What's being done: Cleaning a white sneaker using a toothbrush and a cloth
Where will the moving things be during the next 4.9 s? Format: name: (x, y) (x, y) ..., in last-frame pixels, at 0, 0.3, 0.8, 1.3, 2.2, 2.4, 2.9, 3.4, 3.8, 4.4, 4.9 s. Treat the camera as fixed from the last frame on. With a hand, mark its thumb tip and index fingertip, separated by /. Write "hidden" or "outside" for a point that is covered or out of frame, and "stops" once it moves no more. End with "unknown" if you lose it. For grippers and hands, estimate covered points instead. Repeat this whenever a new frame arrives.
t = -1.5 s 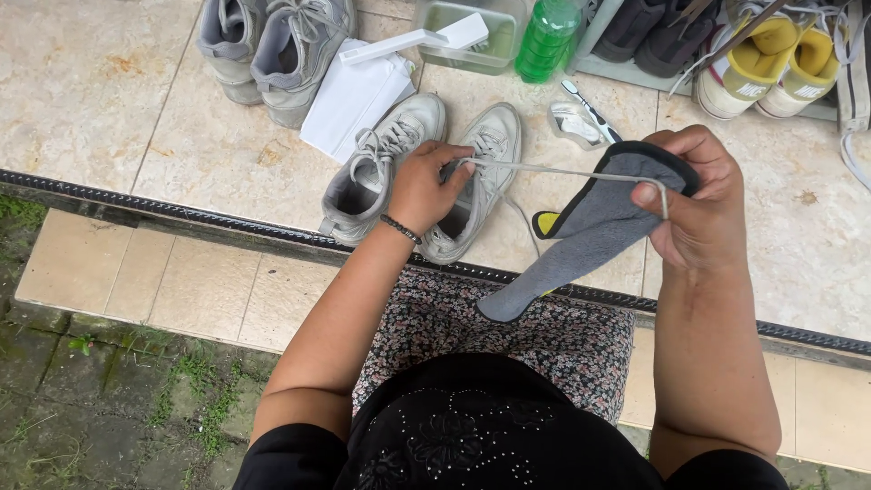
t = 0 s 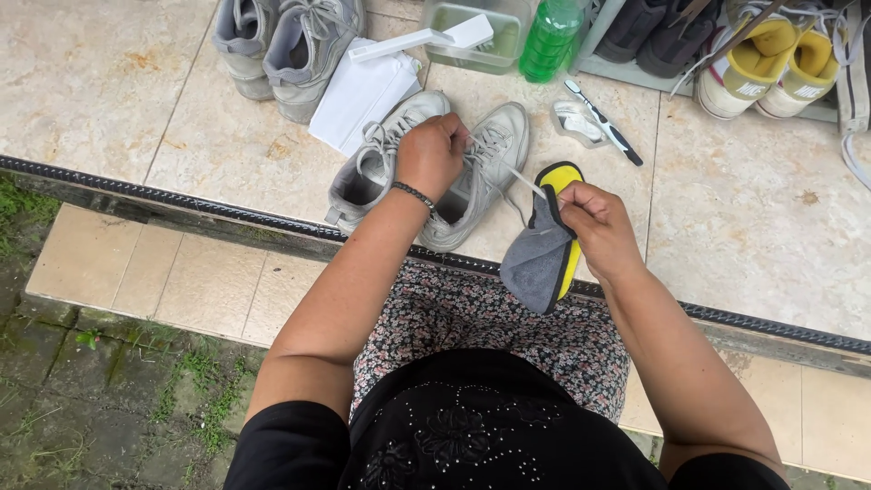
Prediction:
grey and yellow cloth: (546, 242) (581, 245) (603, 227) (557, 230) (541, 253) (543, 253) (556, 253) (562, 255) (570, 255) (562, 251) (560, 249)
left hand: (460, 138)/(459, 142) (459, 134)/(457, 138) (439, 111)/(437, 119) (463, 153)/(463, 145) (486, 164)/(490, 160) (487, 162)/(487, 160) (517, 187)/(524, 172) (508, 147)/(501, 147) (510, 177)/(537, 140) (518, 131)/(510, 131) (483, 111)/(505, 113)
right hand: (557, 212)/(552, 216) (630, 225)/(627, 223) (651, 177)/(646, 163) (479, 185)/(483, 178) (508, 177)/(510, 189) (512, 188)/(514, 199) (541, 186)/(552, 200) (552, 199)/(562, 208) (565, 200)/(575, 210) (552, 193)/(565, 203) (575, 184)/(574, 192)

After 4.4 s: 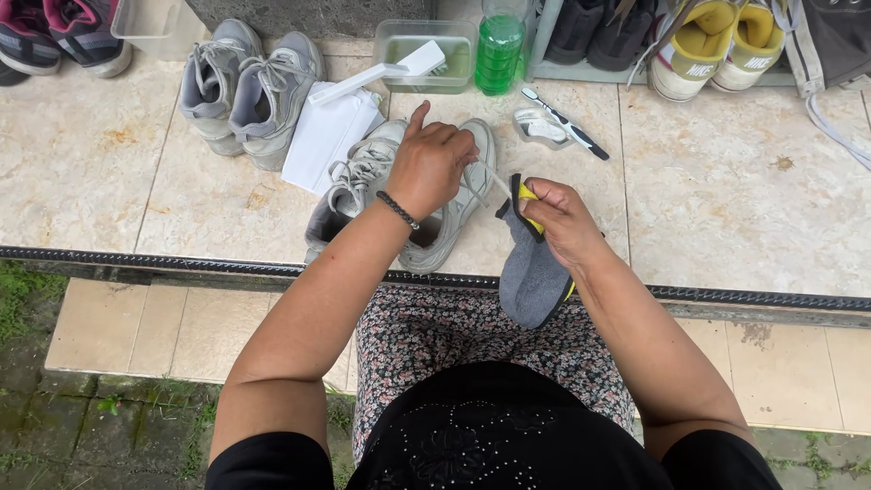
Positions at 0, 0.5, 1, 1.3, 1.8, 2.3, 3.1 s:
grey and yellow cloth: (532, 261) (533, 258) (512, 246) (510, 247) (509, 247) (514, 255) (518, 256)
left hand: (474, 152)/(466, 154) (439, 139)/(460, 137) (419, 189)/(425, 178) (418, 189)/(422, 181) (428, 187)/(430, 179) (411, 194)/(410, 191) (446, 188)/(444, 188)
right hand: (513, 207)/(527, 215) (535, 194)/(535, 202) (446, 191)/(440, 184) (477, 179)/(478, 161) (489, 171)/(496, 168) (476, 202)/(482, 188) (484, 197)/(496, 186)

